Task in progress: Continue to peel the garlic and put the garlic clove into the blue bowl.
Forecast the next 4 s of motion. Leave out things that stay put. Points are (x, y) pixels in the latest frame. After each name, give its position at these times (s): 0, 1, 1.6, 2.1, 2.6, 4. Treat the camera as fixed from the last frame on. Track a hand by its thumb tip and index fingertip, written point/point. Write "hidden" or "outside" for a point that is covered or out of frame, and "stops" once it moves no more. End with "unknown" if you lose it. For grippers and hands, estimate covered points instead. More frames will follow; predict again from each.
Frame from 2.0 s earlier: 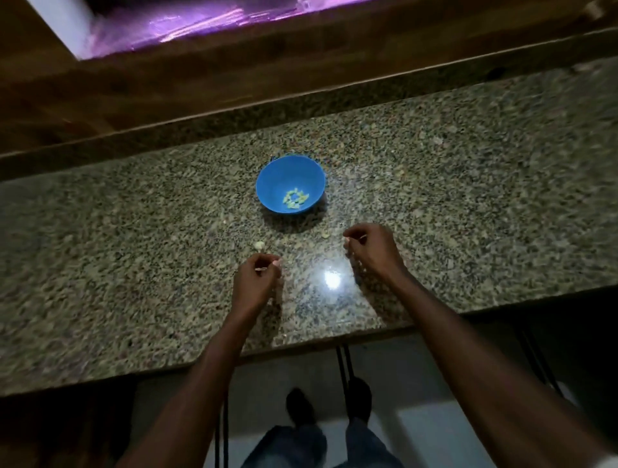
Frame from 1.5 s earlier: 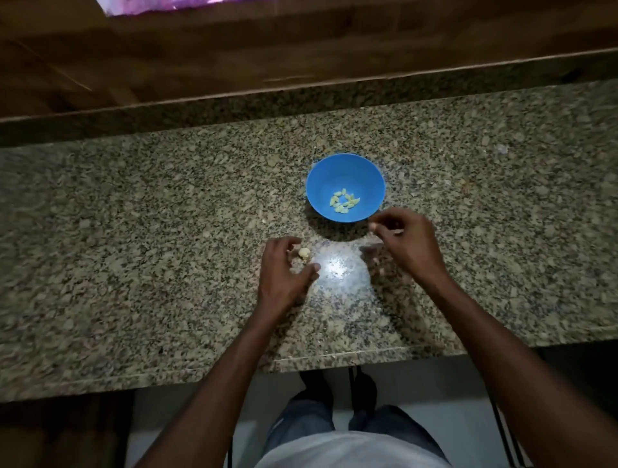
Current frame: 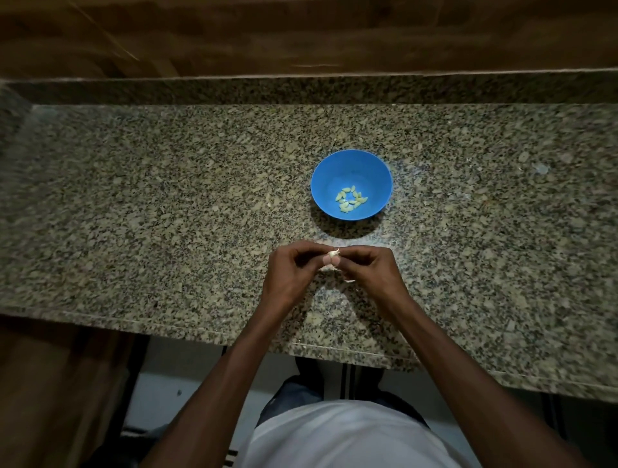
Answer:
partial garlic bulb: (333, 258) (324, 274) (328, 278) (323, 281) (327, 284) hidden
left hand: (330, 257)/(329, 248) (316, 271)/(319, 265) (321, 278)/(321, 271) (321, 279)/(316, 275) (329, 276)/(322, 276) (313, 277)/(302, 250)
right hand: (330, 258)/(333, 251) (319, 273)/(323, 269) (327, 279)/(327, 270) (319, 277)/(321, 270) (322, 278)/(326, 272) (315, 270)/(316, 267)

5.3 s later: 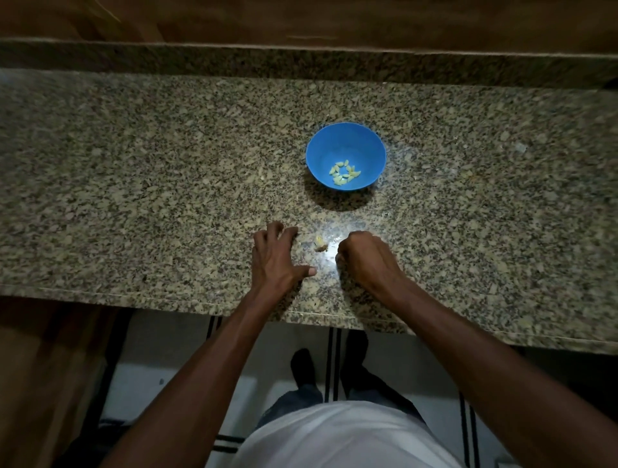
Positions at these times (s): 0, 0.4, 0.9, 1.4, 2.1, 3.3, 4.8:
left hand: (320, 270)/(294, 230) (320, 269)/(293, 231) (318, 269)/(293, 230) (317, 268)/(298, 241) (327, 250)/(328, 249) (318, 248)/(320, 243) (329, 259)/(332, 253)
right hand: (353, 262)/(351, 266) (345, 253)/(350, 260) (340, 253)/(342, 260) (341, 256)/(339, 253) (338, 246)/(335, 244) (331, 251)/(331, 241) (340, 259)/(337, 266)

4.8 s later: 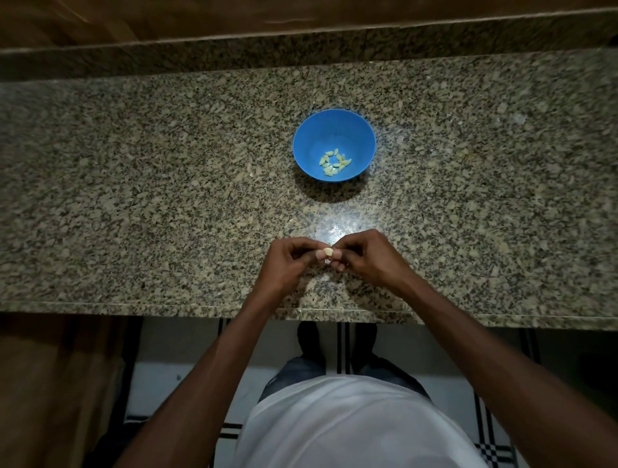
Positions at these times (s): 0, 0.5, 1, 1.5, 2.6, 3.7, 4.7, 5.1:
garlic clove: (328, 252) (316, 242) (319, 250) (324, 248) stops
left hand: (322, 254)/(326, 248) (314, 251)/(313, 241) (311, 255)/(311, 248) (317, 255)/(313, 240) (305, 254)/(313, 242) (328, 247)/(323, 238) (324, 243)/(325, 245) (322, 252)/(322, 245)
right hand: (334, 253)/(331, 260) (339, 256)/(332, 249) (331, 236)/(325, 248) (332, 247)/(328, 243) (332, 249)/(327, 245) (332, 253)/(329, 244) (327, 255)/(328, 242) (329, 253)/(333, 239)

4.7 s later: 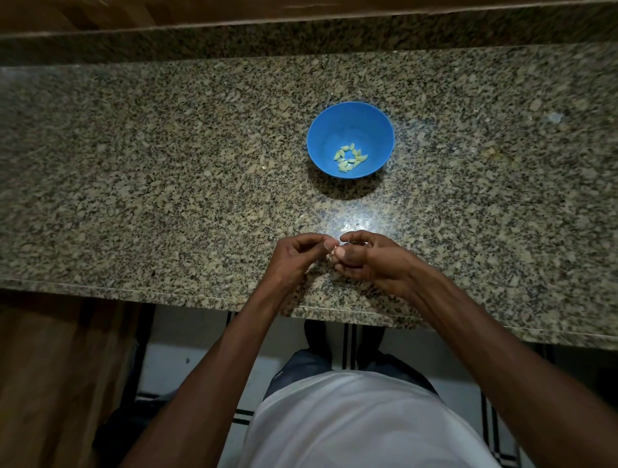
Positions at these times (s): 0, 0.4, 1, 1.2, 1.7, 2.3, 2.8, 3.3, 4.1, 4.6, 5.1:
right hand: (335, 254)/(338, 240) (338, 252)/(343, 238) (336, 248)/(341, 243) (332, 251)/(343, 239) (338, 255)/(345, 231) (338, 253)/(346, 228) (339, 247)/(347, 219) (341, 245)/(345, 227) (332, 248)/(338, 226) stops

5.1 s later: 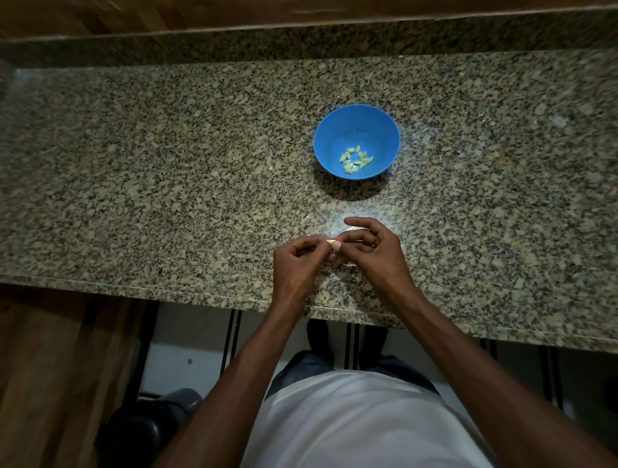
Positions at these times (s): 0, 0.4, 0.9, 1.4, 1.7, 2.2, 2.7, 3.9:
garlic clove: (331, 242) (333, 244) (334, 244) (332, 245) (336, 240) (332, 246) (328, 251) (340, 252)
left hand: (331, 244)/(331, 243) (336, 245)/(330, 241) (330, 243)/(330, 241) (327, 245)/(328, 247) (331, 246)/(331, 241) (328, 246)/(330, 244) (327, 253)/(326, 250) (319, 257)/(317, 249)
right hand: (334, 246)/(346, 223) (336, 246)/(348, 229) (335, 247)/(348, 233) (338, 249)/(336, 242) (342, 244)/(339, 239) (336, 250)/(335, 243) (330, 255)/(331, 249) (346, 256)/(342, 250)

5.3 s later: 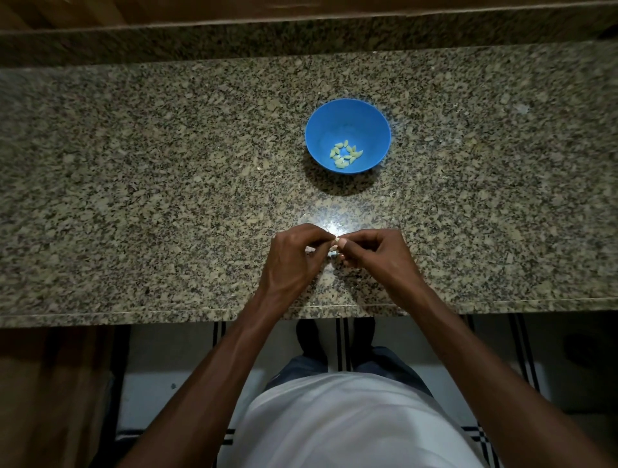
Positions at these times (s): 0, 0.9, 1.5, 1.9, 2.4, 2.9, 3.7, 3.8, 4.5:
garlic clove: (337, 240) (335, 238) (331, 242) (329, 242) (331, 247) (324, 247) (334, 243) (335, 243) (338, 234)
left hand: (328, 242)/(331, 236) (319, 237)/(319, 235) (322, 241)/(326, 234) (321, 236)/(325, 234) (320, 242)/(321, 247) (312, 240)/(315, 242) (327, 240)/(328, 235) (330, 240)/(329, 236) (334, 236)/(324, 222)
right hand: (341, 242)/(339, 241) (341, 240)/(340, 239) (337, 244)/(332, 245) (333, 244)/(331, 244) (335, 251)/(331, 253) (330, 250)/(325, 251) (338, 251)/(337, 243) (339, 249)/(338, 242) (344, 238)/(341, 231)

